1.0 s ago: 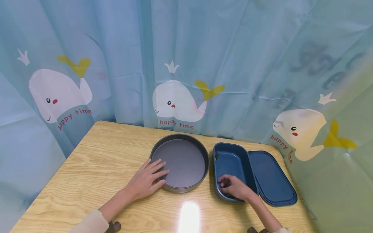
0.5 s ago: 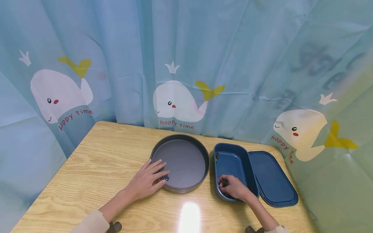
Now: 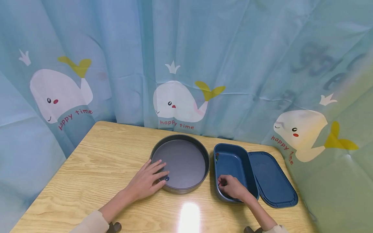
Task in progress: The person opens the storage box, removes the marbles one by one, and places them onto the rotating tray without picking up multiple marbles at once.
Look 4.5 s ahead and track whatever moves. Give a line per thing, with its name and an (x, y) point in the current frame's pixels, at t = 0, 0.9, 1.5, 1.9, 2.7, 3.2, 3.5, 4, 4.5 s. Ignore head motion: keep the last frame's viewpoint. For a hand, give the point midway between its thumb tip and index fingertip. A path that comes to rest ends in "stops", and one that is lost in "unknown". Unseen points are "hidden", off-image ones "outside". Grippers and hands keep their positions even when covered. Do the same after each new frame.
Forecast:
green glass marble: (220, 185) (220, 169) (190, 169) (187, 170) (182, 169) (182, 171) (174, 174) stops
right hand: (219, 188) (218, 169) (191, 170) (188, 172) (184, 173) (185, 172) (188, 171) (212, 168) (220, 184)

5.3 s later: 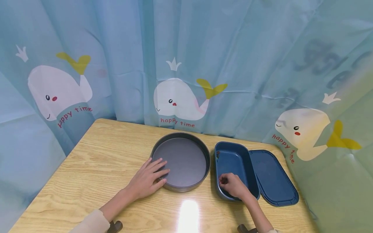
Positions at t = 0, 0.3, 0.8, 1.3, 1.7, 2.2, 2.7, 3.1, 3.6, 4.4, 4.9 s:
red glass marble: (220, 182) (220, 182) (220, 179) (219, 169) (209, 165) (195, 167) (189, 169) (187, 169) (184, 170) (185, 171) (177, 176)
right hand: (220, 186) (219, 185) (220, 180) (218, 171) (208, 167) (194, 169) (188, 171) (186, 171) (185, 172) (185, 173) (192, 168)

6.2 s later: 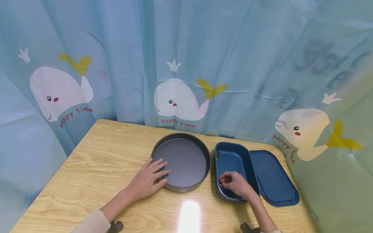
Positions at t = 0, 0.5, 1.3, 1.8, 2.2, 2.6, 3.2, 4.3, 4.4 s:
teal glass marble: hidden hidden (221, 187) (220, 178) (212, 168) (201, 163) (188, 159) (187, 154) (189, 152)
right hand: (221, 184) (221, 190) (222, 192) (220, 178) (214, 169) (200, 163) (189, 158) (188, 154) (189, 152)

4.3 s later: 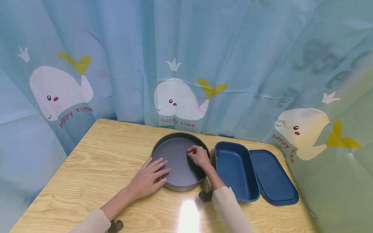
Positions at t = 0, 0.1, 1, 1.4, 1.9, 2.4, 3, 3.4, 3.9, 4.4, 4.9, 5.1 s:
teal glass marble: (188, 153) (190, 151) (192, 147) (191, 148) (182, 158) stops
right hand: (188, 153) (189, 152) (191, 149) (191, 149) (191, 148) (192, 147) (219, 154) (222, 159) (221, 163) (221, 162) (217, 162) (218, 162)

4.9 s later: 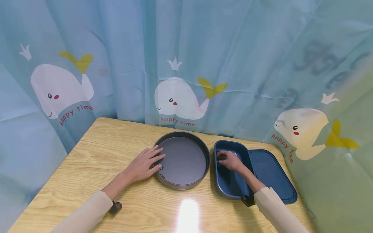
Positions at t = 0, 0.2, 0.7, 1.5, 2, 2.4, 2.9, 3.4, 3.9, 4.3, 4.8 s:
dark glass marble: (218, 158) (218, 158) (218, 160) (208, 156) (192, 168) (188, 168) (188, 168) (188, 167) (187, 170) (178, 172) (178, 172)
right hand: (217, 161) (217, 161) (218, 163) (208, 157) (191, 169) (189, 170) (188, 170) (188, 170) (188, 170) (191, 165) (209, 155)

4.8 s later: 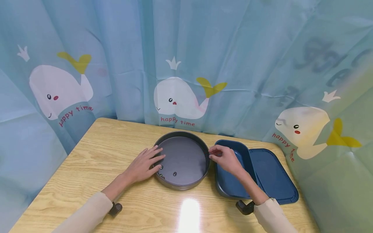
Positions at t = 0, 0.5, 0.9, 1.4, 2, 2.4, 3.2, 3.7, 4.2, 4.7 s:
pale green glass marble: (218, 152) (218, 152) (218, 152) (218, 155) (218, 158) (218, 159) (213, 151) (201, 154) (192, 159) (189, 158)
right hand: (209, 155) (217, 156) (219, 161) (217, 160) (218, 161) (218, 162) (213, 151) (200, 155) (191, 160) (190, 160)

